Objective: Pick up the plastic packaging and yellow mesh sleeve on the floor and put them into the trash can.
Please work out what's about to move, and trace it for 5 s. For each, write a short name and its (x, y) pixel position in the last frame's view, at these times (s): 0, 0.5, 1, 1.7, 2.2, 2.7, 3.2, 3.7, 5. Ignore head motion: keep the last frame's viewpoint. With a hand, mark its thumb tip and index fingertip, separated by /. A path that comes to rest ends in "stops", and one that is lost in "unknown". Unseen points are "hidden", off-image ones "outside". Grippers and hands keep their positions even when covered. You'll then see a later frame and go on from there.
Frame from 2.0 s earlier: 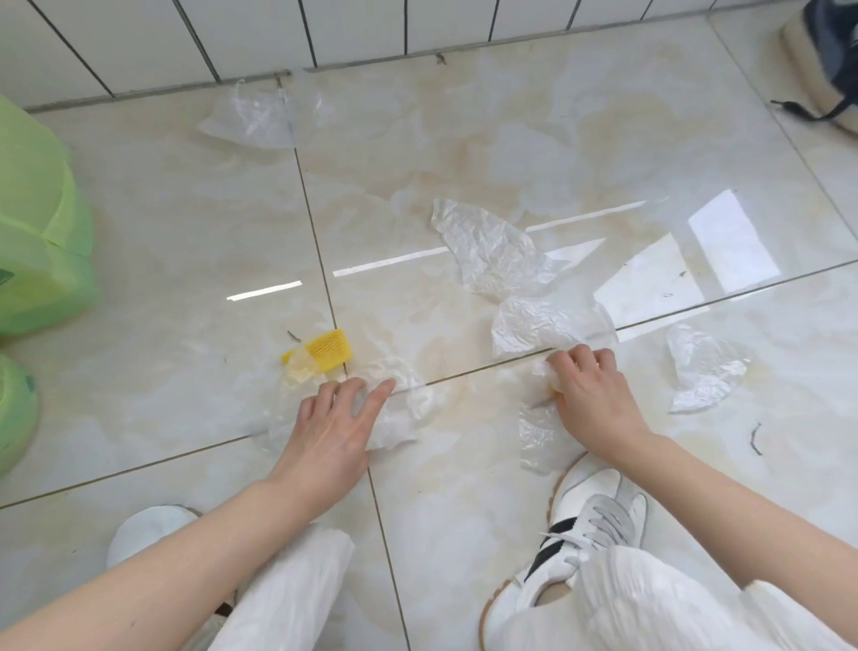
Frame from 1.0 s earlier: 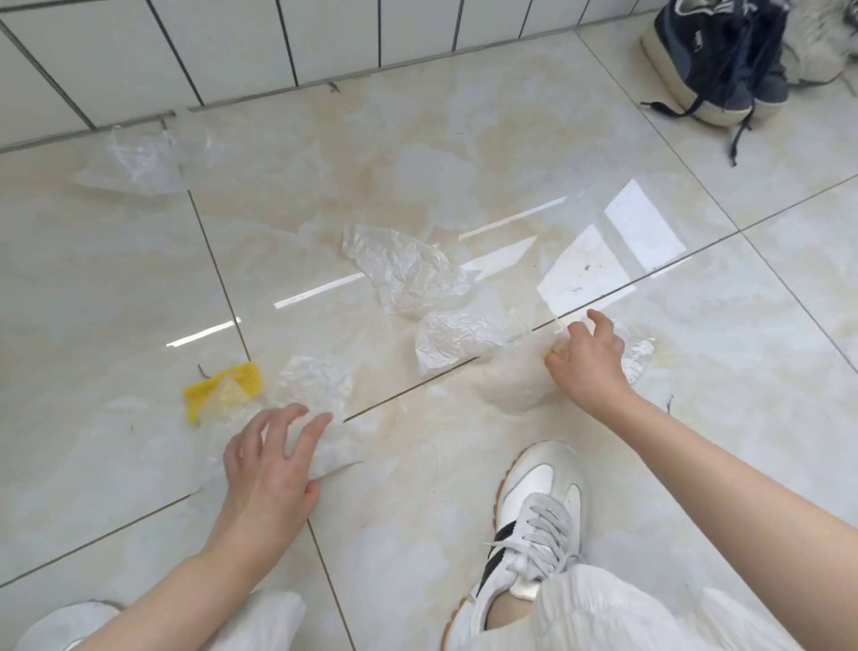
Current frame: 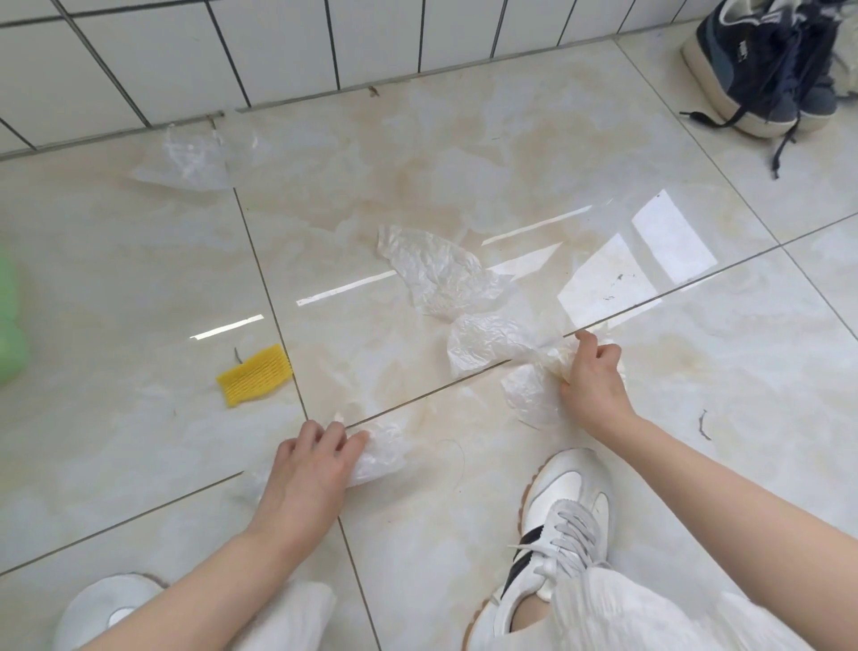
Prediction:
yellow mesh sleeve: (255, 376) (255, 376) (252, 355) (240, 326) (233, 245) (229, 187) hidden hidden hidden
clear plastic wrapper: (362, 450) (308, 427) (279, 386) (273, 361) (229, 251) (244, 183) (242, 216) (219, 285) outside
clear plastic wrapper: (534, 391) (534, 390) (438, 332) (383, 329) (377, 288) (413, 288) (403, 278) (392, 268) outside
crumpled clear plastic wrapper: (488, 342) (488, 342) (439, 324) (372, 299) hidden hidden hidden hidden hidden
large crinkled plastic wrapper: (440, 273) (440, 273) (440, 273) (440, 273) (440, 273) (430, 234) (419, 237) (385, 244) hidden
clear plastic bag: (192, 158) (192, 158) (192, 158) (192, 158) (192, 158) (192, 158) (178, 193) (186, 250) outside
left hand: (302, 498)/(351, 450) (274, 446)/(282, 432) (266, 400)/(257, 378) (247, 383)/(242, 371) (211, 275)/(203, 223) (222, 214)/(224, 141) (224, 232)/(214, 208) (198, 302)/(188, 284) outside
right hand: (575, 380)/(581, 338) (567, 376)/(578, 370) (461, 347)/(456, 322) (409, 337)/(397, 321) (375, 303)/(363, 271) (420, 288)/(441, 239) (417, 268)/(425, 254) (413, 275)/(410, 257) outside

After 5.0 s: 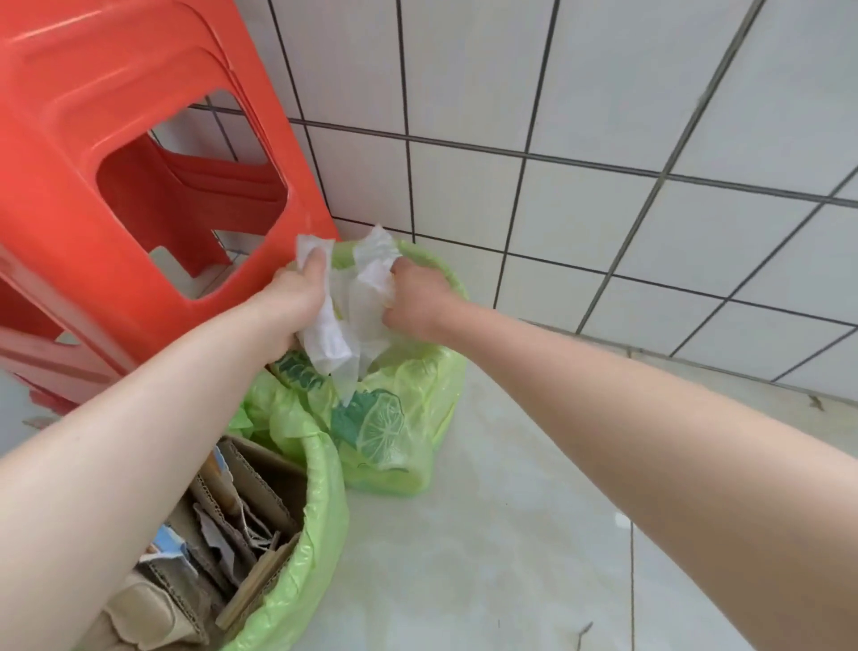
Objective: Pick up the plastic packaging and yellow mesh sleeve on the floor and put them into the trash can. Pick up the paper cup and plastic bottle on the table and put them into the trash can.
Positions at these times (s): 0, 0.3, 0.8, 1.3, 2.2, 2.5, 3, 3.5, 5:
clear plastic wrapper: (326, 329) (333, 351) hidden hidden hidden hidden hidden hidden hidden
clear plastic wrapper: (371, 289) (362, 292) (375, 346) hidden hidden hidden hidden hidden hidden
left hand: (319, 246)/(302, 280) (334, 304)/(324, 247) (351, 372)/(354, 355) (246, 304)/(263, 295) unknown
right hand: (388, 313)/(392, 283) (368, 353)/(391, 288) (404, 350)/(410, 351) (374, 284)/(370, 262) unknown

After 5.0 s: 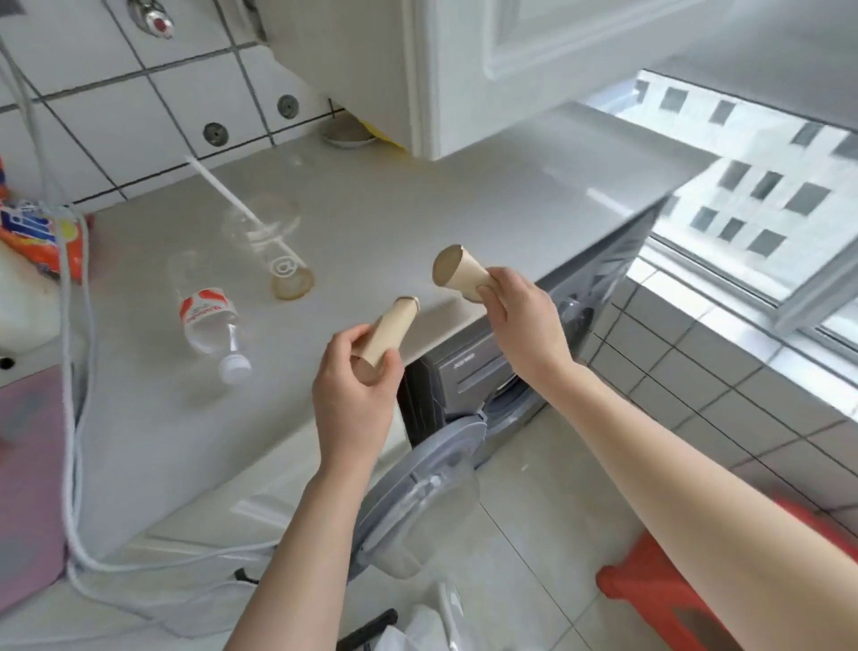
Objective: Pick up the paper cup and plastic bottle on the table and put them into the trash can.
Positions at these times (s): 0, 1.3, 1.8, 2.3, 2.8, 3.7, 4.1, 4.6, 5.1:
crushed brown paper cup: (386, 336) outside outside outside outside outside stops
crushed brown paper cup: (463, 273) outside outside outside outside outside stops
left hand: (391, 350)/(374, 329) outside outside outside outside outside outside (680, 634)/(688, 619) (254, 469)/(260, 454)
right hand: (487, 283)/(486, 276) outside outside outside outside outside outside outside/(719, 643) (381, 442)/(374, 417)

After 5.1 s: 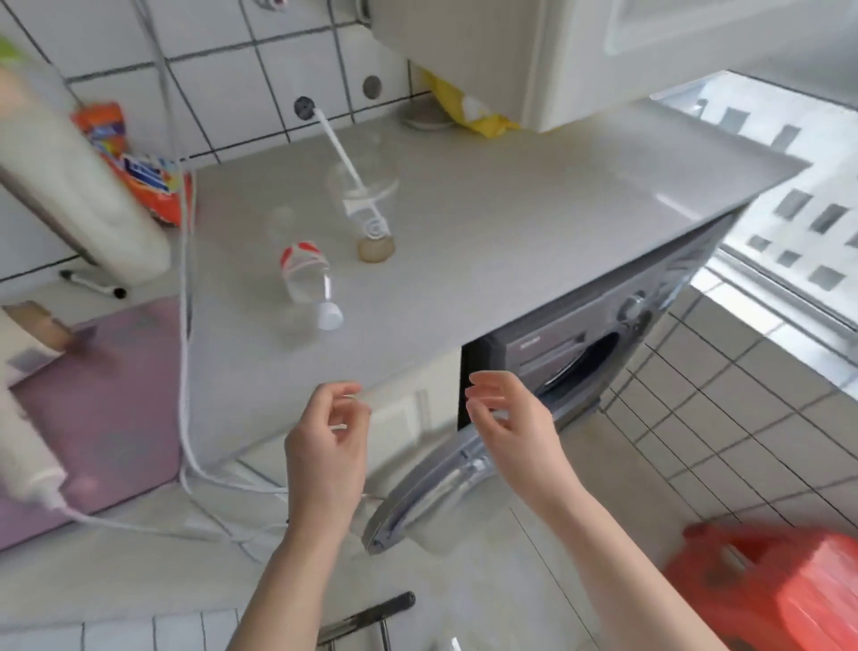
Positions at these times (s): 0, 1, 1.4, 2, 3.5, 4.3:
clear plastic bottle with white cap: (306, 271) (306, 271) (330, 268) (397, 304) outside outside
clear plastic cup with straw: (367, 215) (368, 180) (375, 175) (534, 286) outside outside
left hand: (357, 407)/(364, 394) (279, 288)/(331, 235) (338, 288)/(317, 226) (431, 335)/(387, 284) outside outside
right hand: (476, 400)/(470, 377) (360, 230)/(386, 185) (368, 233)/(391, 196) (489, 340)/(548, 278) outside outside

